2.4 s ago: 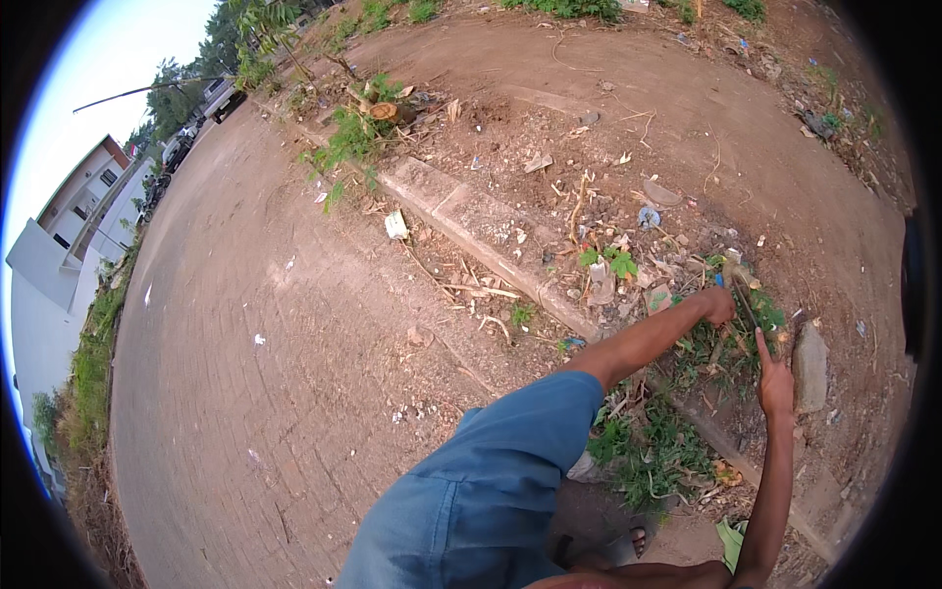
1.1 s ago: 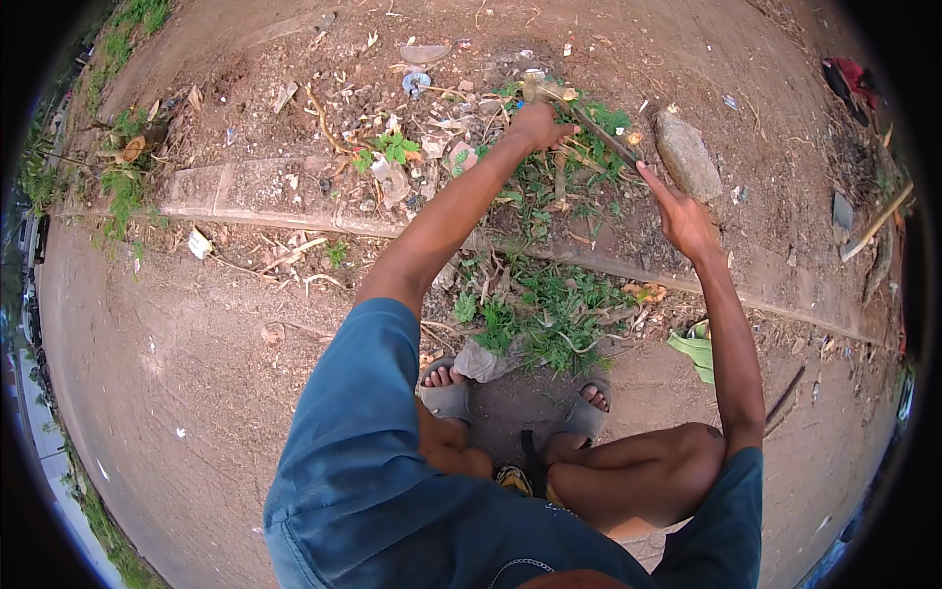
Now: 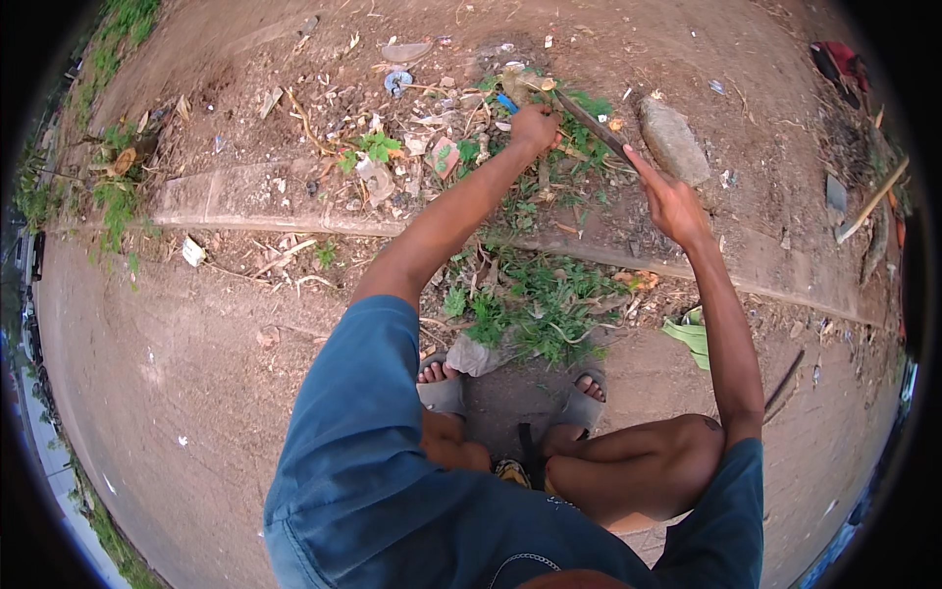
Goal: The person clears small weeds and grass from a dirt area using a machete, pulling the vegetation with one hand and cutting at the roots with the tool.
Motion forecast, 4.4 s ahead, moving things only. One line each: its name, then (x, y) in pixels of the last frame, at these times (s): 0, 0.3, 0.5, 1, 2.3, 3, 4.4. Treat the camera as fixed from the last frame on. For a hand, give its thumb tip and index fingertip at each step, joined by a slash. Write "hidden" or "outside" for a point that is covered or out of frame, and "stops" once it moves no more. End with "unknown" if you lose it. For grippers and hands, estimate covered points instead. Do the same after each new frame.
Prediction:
machete: (598, 130) (608, 125) (602, 129) (565, 118) (664, 203) (659, 216) (657, 218)
left hand: (561, 118)/(554, 116) (552, 116)/(554, 126) (538, 117)/(542, 123) (545, 122)/(545, 129) (550, 57)/(540, 46) (534, 72)/(518, 72) (520, 130)/(508, 137)
right hand: (651, 189)/(630, 146) (658, 190)/(642, 144) (659, 194)/(636, 149) (620, 173)/(589, 131) (702, 232)/(678, 198) (691, 243)/(673, 218) (683, 242)/(666, 211)

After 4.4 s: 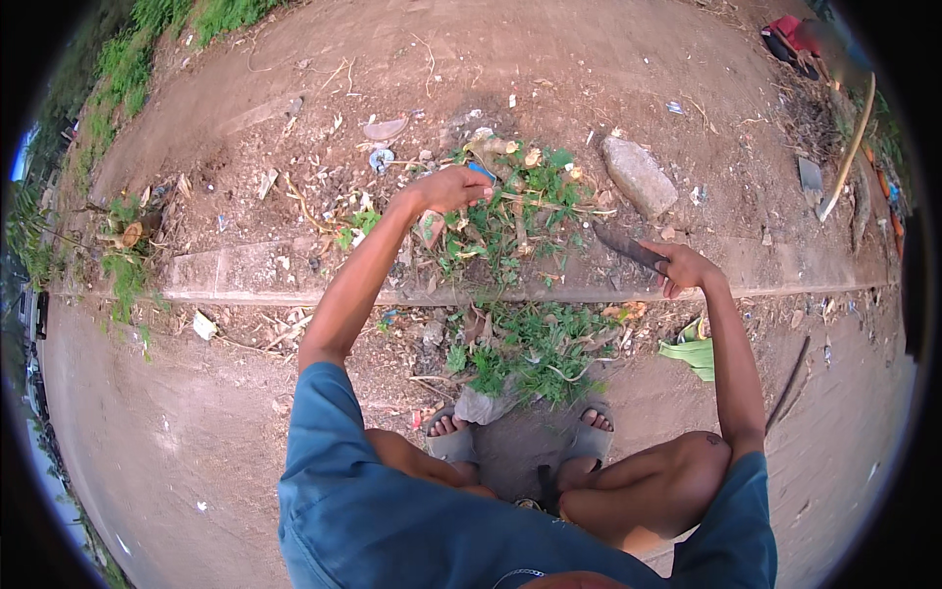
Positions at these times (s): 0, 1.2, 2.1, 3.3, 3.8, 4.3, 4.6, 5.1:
machete: (633, 249) (642, 232) (633, 256) (618, 254) (515, 193) (502, 237) (498, 238) (479, 245)
left hand: (493, 193)/(484, 201) (474, 219)/(473, 218) (460, 245)/(452, 226) (451, 219)/(452, 237) (461, 247)/(460, 253) (437, 246)/(435, 259) stops
right hand: (661, 266)/(640, 241) (674, 251)/(658, 228) (656, 280)/(645, 253) (655, 267)/(637, 242) (564, 243)/(545, 201) (541, 271)/(519, 241) (540, 273)/(516, 239) (533, 292)/(497, 253)

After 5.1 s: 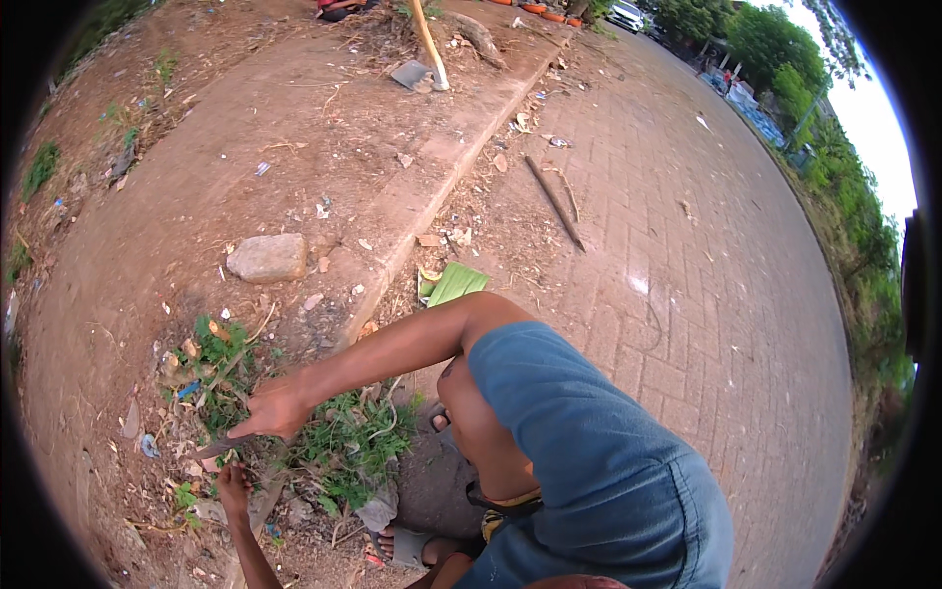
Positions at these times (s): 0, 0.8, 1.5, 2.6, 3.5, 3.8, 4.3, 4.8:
machete: (219, 446) (216, 470) (219, 460) (229, 447) (230, 449) (251, 439) (283, 431) (289, 420)
left hand: (231, 462)/(242, 470) (225, 467)/(236, 477) (220, 473)/(230, 484) (230, 464)/(238, 476) (230, 468)/(237, 478) (264, 495)/(270, 501) (259, 467)/(259, 466) (238, 454)/(213, 441)
right hand: (276, 430)/(234, 436) (255, 479)/(244, 467) (263, 480)/(235, 463) (278, 457)/(240, 441) (273, 453)/(241, 445) (298, 437)/(260, 429) (319, 407)/(301, 415) (317, 396)/(293, 403)

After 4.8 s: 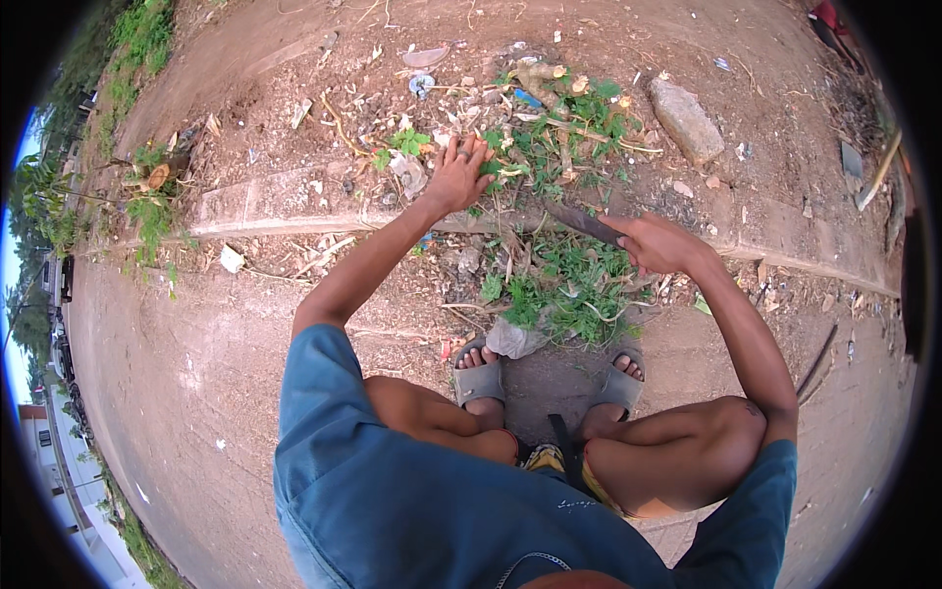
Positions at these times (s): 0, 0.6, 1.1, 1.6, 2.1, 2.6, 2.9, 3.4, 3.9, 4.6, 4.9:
machete: (584, 222) (579, 225) (587, 227) (581, 225) (582, 226) (583, 225) (581, 226) (579, 224) (583, 242) stops
reddish tile fragment: hidden hidden (480, 185) (472, 207) stops
left hand: (490, 176)/(485, 144) (496, 187)/(493, 157) (502, 218)/(503, 203) (493, 153)/(481, 128) (489, 143)/(481, 145) (501, 186)/(494, 182) (484, 139)/(477, 129) (461, 139)/(460, 120) (462, 135)/(456, 118) (465, 133)/(459, 119) (471, 137)/(463, 127)
right hand: (629, 243)/(603, 218) (623, 243)/(598, 219) (628, 245)/(603, 222) (623, 246)/(599, 222) (626, 244)/(601, 222) (626, 246)/(602, 222) (625, 246)/(602, 222) (617, 248)/(603, 245) (622, 255)/(608, 249) stops

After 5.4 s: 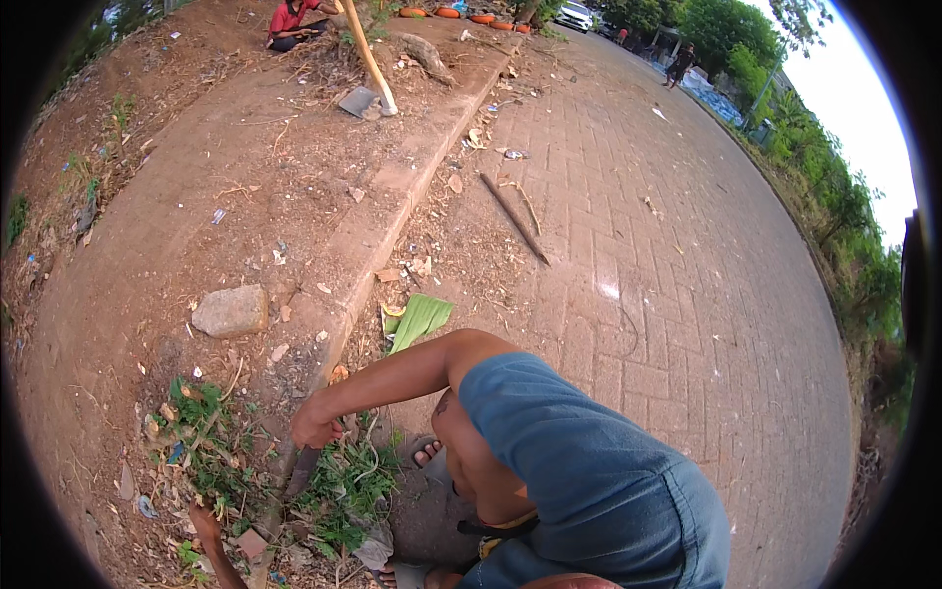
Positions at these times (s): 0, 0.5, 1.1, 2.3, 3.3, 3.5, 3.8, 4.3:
left hand: (197, 495)/(198, 496) (202, 498)/(205, 518) (202, 500)/(202, 512) (240, 490)/(243, 505) (220, 481)/(246, 493) (224, 482)/(243, 489) (227, 483)/(233, 483) (233, 478)/(232, 476)

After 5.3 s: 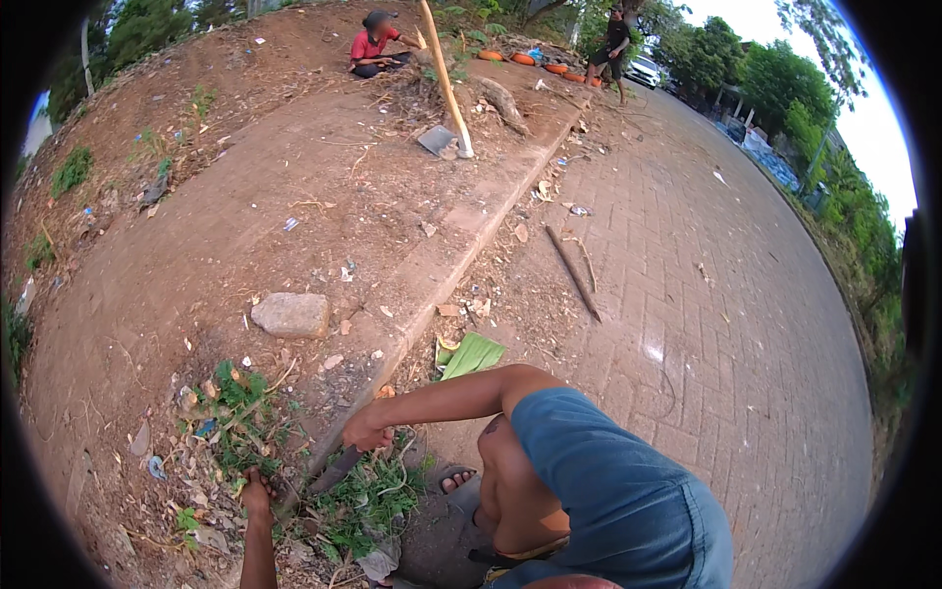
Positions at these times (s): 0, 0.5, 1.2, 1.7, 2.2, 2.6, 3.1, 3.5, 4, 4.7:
machete: (336, 470) (337, 468) (337, 469) (339, 469) (339, 469) (339, 470) (282, 448) (277, 450) (249, 473) (241, 479)
left hand: (250, 467)/(260, 467) (247, 474)/(259, 477) (244, 464)/(254, 485) (248, 473)/(252, 489) (240, 478)/(241, 483) (246, 479)/(245, 479) (260, 482)/(262, 488) (258, 488)/(259, 488) (257, 493)/(258, 492) (279, 504)/(279, 509)
right hand: (370, 445)/(371, 446) (368, 445)/(376, 444) (368, 447)/(376, 446) (370, 446)/(375, 445) (372, 447)/(377, 446) (366, 451)/(371, 448) (313, 429)/(304, 426) (307, 428)/(290, 427) (302, 455)/(267, 461) (293, 471)/(254, 474)

